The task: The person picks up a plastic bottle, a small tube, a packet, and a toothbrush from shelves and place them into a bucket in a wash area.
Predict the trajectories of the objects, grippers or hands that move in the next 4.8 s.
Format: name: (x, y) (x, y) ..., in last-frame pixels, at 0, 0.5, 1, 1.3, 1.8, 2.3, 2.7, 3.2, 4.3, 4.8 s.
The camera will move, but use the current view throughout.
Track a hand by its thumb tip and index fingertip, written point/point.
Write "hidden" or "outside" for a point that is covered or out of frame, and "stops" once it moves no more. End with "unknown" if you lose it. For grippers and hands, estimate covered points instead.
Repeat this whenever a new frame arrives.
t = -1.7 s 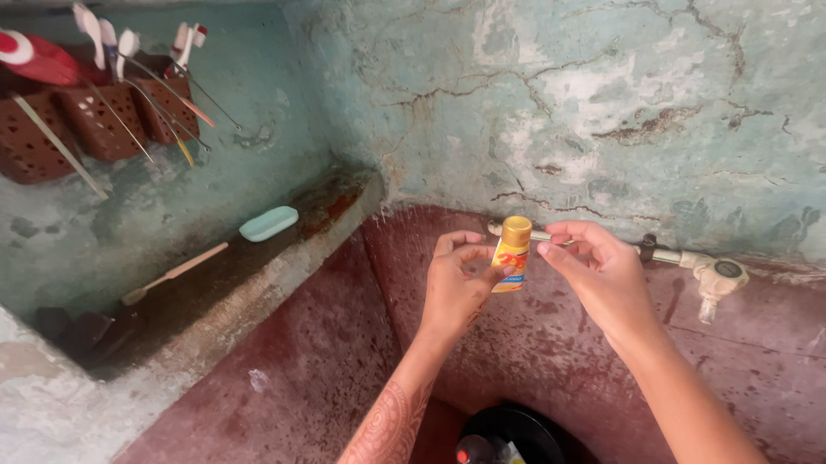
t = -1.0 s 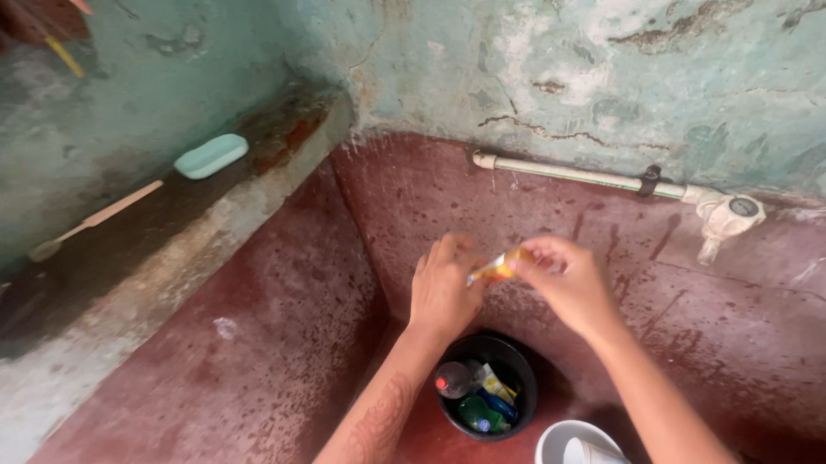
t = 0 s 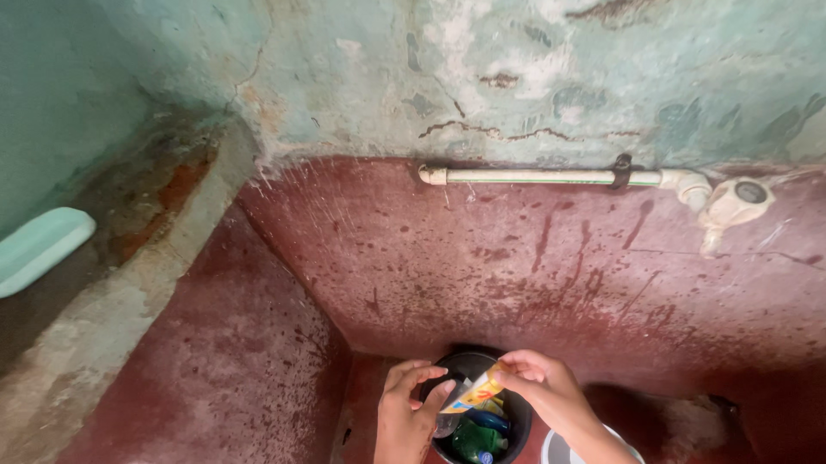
small yellow tube with gold cap: (475, 391) (497, 426) (494, 439) (496, 426) (479, 399) (479, 399) (479, 399) (479, 399) hidden hidden
left hand: (448, 387)/(440, 369) (462, 421)/(457, 407) (464, 434)/(461, 424) (455, 409)/(454, 405) (455, 382)/(453, 381) (454, 358)/(454, 358) (439, 332)/(439, 327) (426, 334)/(426, 325) (323, 236)/(356, 235) (301, 222)/(344, 226)
right hand: (496, 373)/(492, 362) (515, 421)/(509, 391) (515, 417)/(523, 432) (506, 415)/(513, 429) (510, 401)/(514, 404) (520, 374)/(519, 375) (522, 341)/(516, 340) (515, 347)/(506, 349) (507, 232)/(486, 230) (478, 221)/(456, 225)

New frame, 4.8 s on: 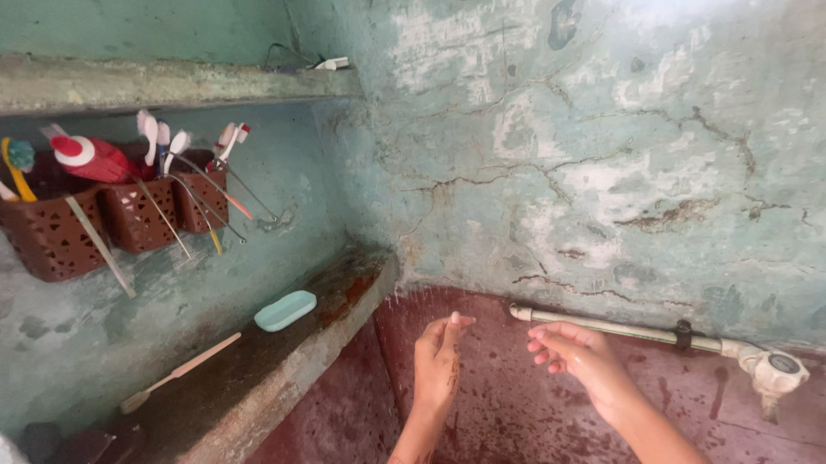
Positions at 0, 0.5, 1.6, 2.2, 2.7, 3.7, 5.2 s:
left hand: (455, 314)/(470, 323) (447, 303)/(455, 304) (309, 209)/(313, 196) (166, 38)/(169, 27) outside outside outside
right hand: (545, 335)/(533, 338) (514, 310)/(504, 315) (452, 187)/(444, 173) (392, 41)/(391, 38) outside outside outside

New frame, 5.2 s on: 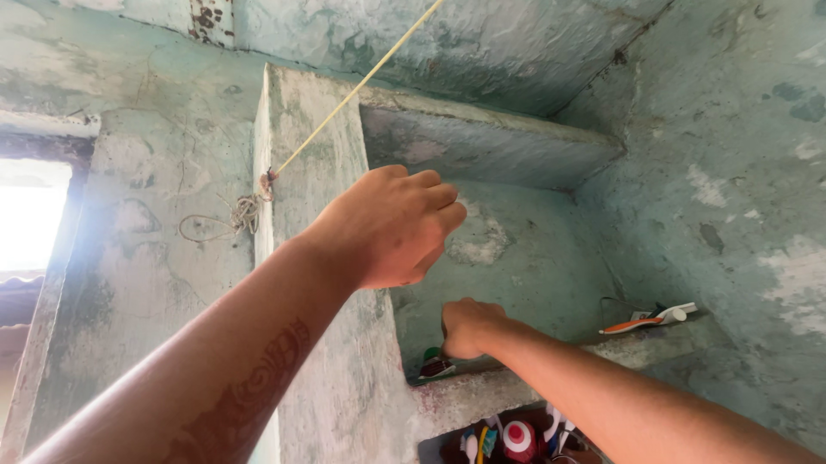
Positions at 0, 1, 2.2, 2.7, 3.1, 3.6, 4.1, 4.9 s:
green, white and purple tube with green cap: (435, 363) hidden (515, 288) (649, 317) (772, 305) outside outside hidden
left hand: (432, 240)/(430, 229) (385, 253)/(385, 243) (452, 269)/(454, 254) (532, 273)/(535, 264) (643, 328)/(631, 306) outside outside outside
right hand: (448, 353)/(453, 342) (424, 363)/(432, 342) (487, 250)/(507, 215) (608, 269)/(623, 216) (754, 230)/(768, 191) outside outside outside

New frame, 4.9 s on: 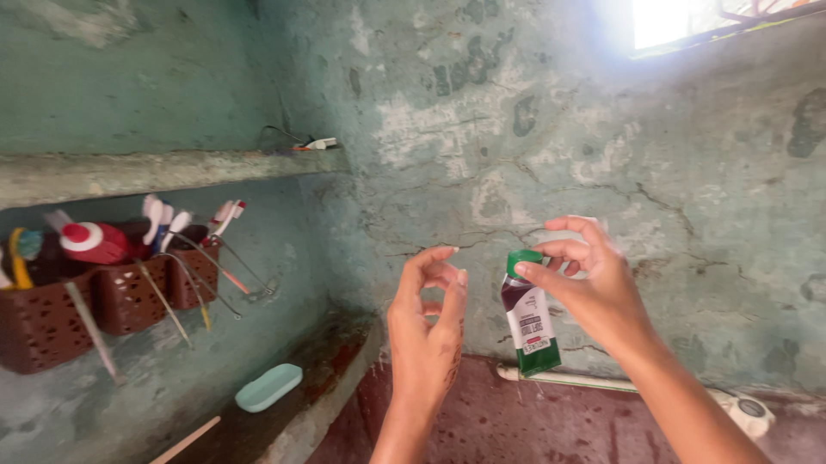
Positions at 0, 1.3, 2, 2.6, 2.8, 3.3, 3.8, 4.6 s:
green, white and purple tube with green cap: (529, 316) (550, 383) (569, 442) outside outside outside outside outside
left hand: (462, 278)/(452, 253) (488, 350)/(478, 324) (496, 400)/(491, 377) (511, 457)/(509, 434) outside/(522, 448) outside outside outside
right hand: (522, 270)/(547, 230) (541, 343)/(568, 307) (549, 402)/(574, 364) outside/(588, 445) outside outside outside outside

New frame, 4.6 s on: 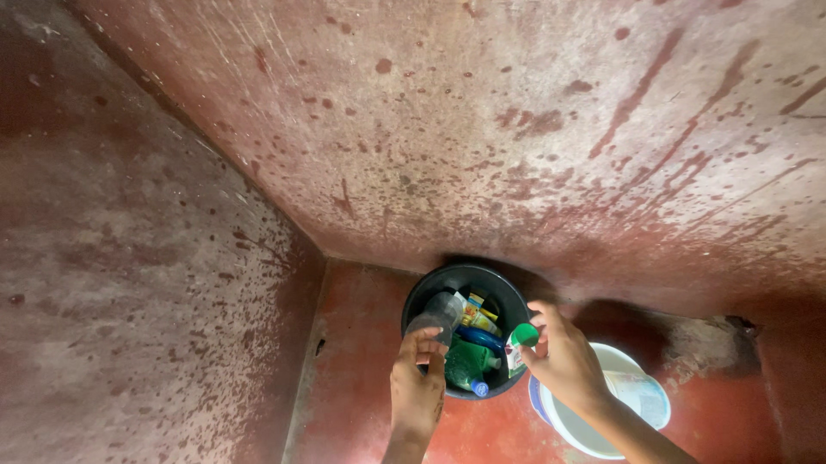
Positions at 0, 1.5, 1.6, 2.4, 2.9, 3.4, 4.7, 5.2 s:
green, white and purple tube with green cap: (520, 348) (485, 309) (485, 309) (485, 309) (485, 309) hidden hidden hidden
left hand: (437, 355)/(436, 332) (447, 309)/(441, 297) (448, 304)/(441, 291) (452, 215)/(440, 189) (376, 54)/outside unknown
right hand: (522, 348)/(534, 305) (508, 325)/(524, 304) (510, 316)/(525, 296) (601, 233)/(602, 202) (696, 85)/(680, 32) unknown

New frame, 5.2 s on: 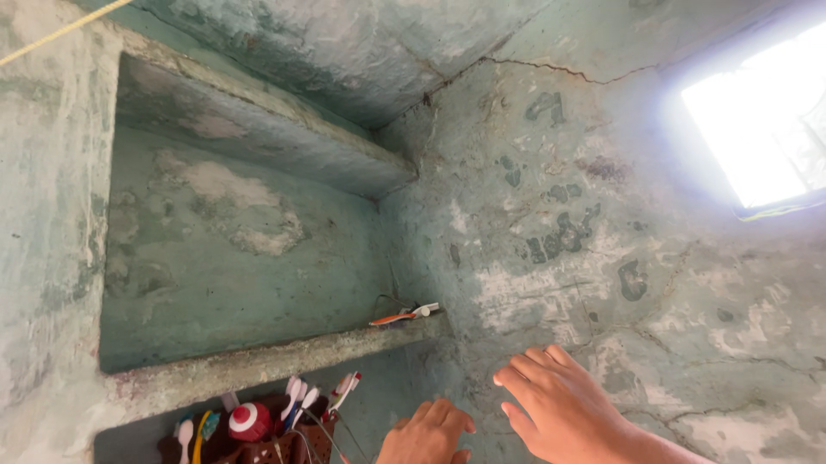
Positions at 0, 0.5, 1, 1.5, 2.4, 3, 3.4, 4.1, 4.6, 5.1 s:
left hand: (461, 461)/(465, 431) (397, 325)/(403, 311) (369, 270)/(378, 262) (314, 227)/(324, 222) (348, 291)/(351, 284) (390, 308)/(375, 292) (383, 286)/(366, 285) (392, 296)/(366, 285) stops
right hand: (508, 408)/(500, 380) (482, 301)/(480, 287) (443, 266)/(438, 259) (390, 231)/(378, 219) (425, 271)/(413, 262) (448, 306)/(435, 303) (448, 305)/(439, 300) (425, 300)/(426, 299) (427, 303)/(431, 296) (421, 288)/(425, 283)

